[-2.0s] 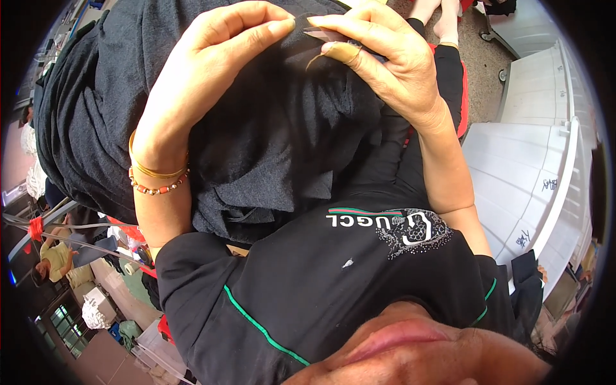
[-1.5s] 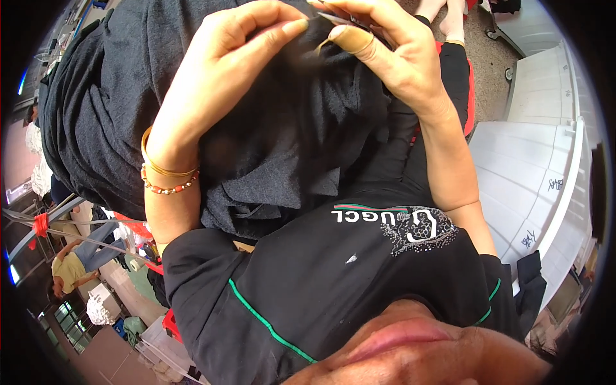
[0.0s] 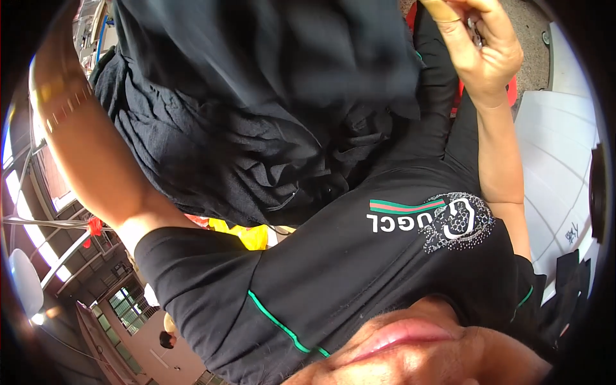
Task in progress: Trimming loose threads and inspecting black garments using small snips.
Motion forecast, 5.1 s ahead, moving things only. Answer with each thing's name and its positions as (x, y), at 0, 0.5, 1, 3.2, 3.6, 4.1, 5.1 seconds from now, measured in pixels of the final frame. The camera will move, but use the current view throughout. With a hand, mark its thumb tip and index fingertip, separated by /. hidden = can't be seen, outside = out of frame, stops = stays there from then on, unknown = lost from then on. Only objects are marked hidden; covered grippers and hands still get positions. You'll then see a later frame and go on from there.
small metal thread snips: (476, 32) (404, 44) (496, 10) (453, 49) (426, 38) (515, 36) (460, 1)
black knit garment: hidden (271, 53) (202, 59) (375, 44) (366, 47) (386, 30) (33, 130)
right hand: outside (364, 49)/(365, 23) (475, 8)/outside (434, 57)/(440, 8) (420, 54)/(420, 11) (497, 41)/(488, 31) (478, 9)/(464, 8)

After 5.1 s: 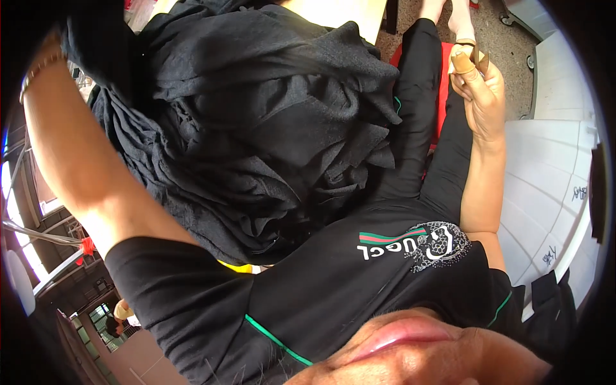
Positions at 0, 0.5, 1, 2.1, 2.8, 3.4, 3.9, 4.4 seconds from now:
small metal thread snips: (475, 58) (425, 54) (394, 171) (417, 42) (426, 47) (460, 31) (460, 33) (447, 69)
black knit garment: (289, 58) (337, 48) (319, 97) (362, 80) (362, 88) (358, 72) (333, 66) hidden
left hand: outside (320, 17)/(311, 0) (229, 116)/(231, 103) (359, 10)/(370, 12) (367, 22)/(379, 23) (327, 13)/(333, 11) (243, 1)/outside outside
right hand: (489, 66)/(478, 64) (397, 57)/(404, 60) (394, 150)/(391, 145) (407, 45)/(411, 20) (399, 46)/(402, 40) (436, 32)/(438, 33) (438, 26)/(439, 31) (423, 72)/(420, 55)

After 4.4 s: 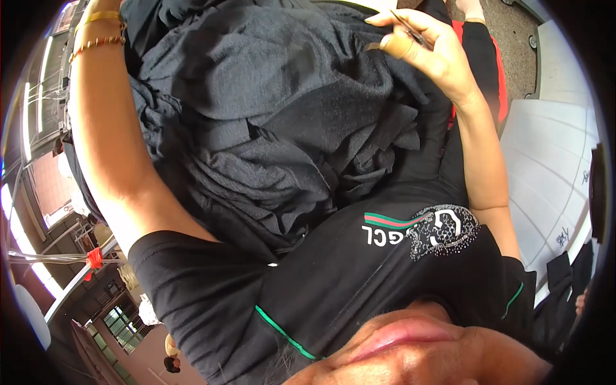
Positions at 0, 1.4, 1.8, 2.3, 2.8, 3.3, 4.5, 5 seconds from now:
small metal thread snips: (412, 31) hidden (442, 10) (397, 33) (366, 25) (379, 31) (322, 26) (437, 25)
black knit garment: (289, 77) (418, 40) (353, 58) (331, 60) (321, 63) (324, 68) (299, 63) (289, 41)

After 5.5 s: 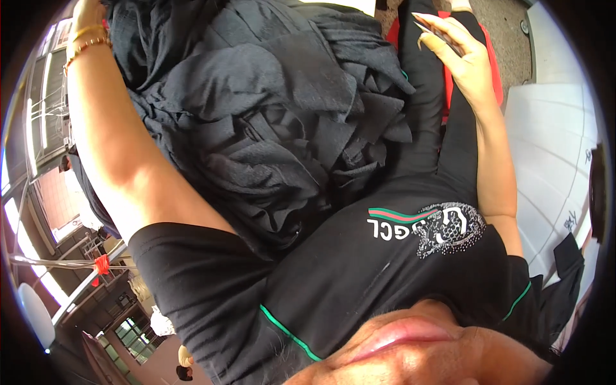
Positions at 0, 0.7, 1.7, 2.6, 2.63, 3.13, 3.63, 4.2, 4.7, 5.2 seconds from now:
small metal thread snips: (438, 35) (396, 123) (567, 84) (499, 138) (502, 142) (480, 141) (461, 85) (396, 68) (479, 46) (455, 28)
black knit garment: (279, 77) (264, 105) (373, 71) (389, 114) (390, 115) (381, 101) (373, 94) (367, 111) (357, 90) (350, 82)
right hand: (427, 38)/(418, 18) (366, 154)/(369, 144) (543, 79)/(528, 61) (475, 139)/(484, 130) (475, 144)/(485, 133) (469, 143)/(482, 134) (438, 100)/(449, 59) (403, 84)/(399, 48) (435, 49)/(448, 43) (417, 28)/(426, 11)

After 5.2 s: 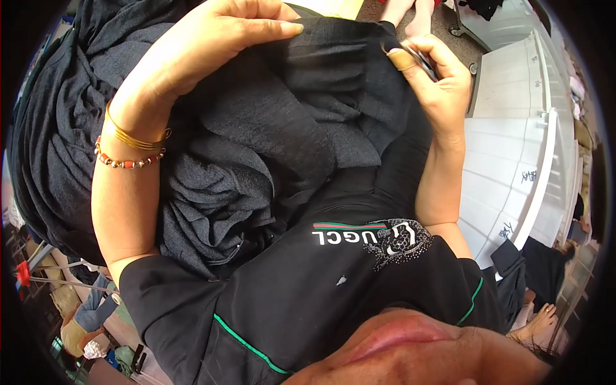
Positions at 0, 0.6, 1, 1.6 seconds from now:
small metal thread snips: (422, 62) (330, 44) (312, 46) (317, 50)
black knit garment: (308, 96) (290, 103) (275, 106) (287, 108)
left hand: (286, 31)/(289, 30) (285, 32)/(293, 32) (283, 37)/(290, 45) (265, 74)/(262, 55)
right hand: (388, 56)/(400, 44) (325, 58)/(318, 24) (315, 61)/(315, 37) (324, 60)/(319, 46)

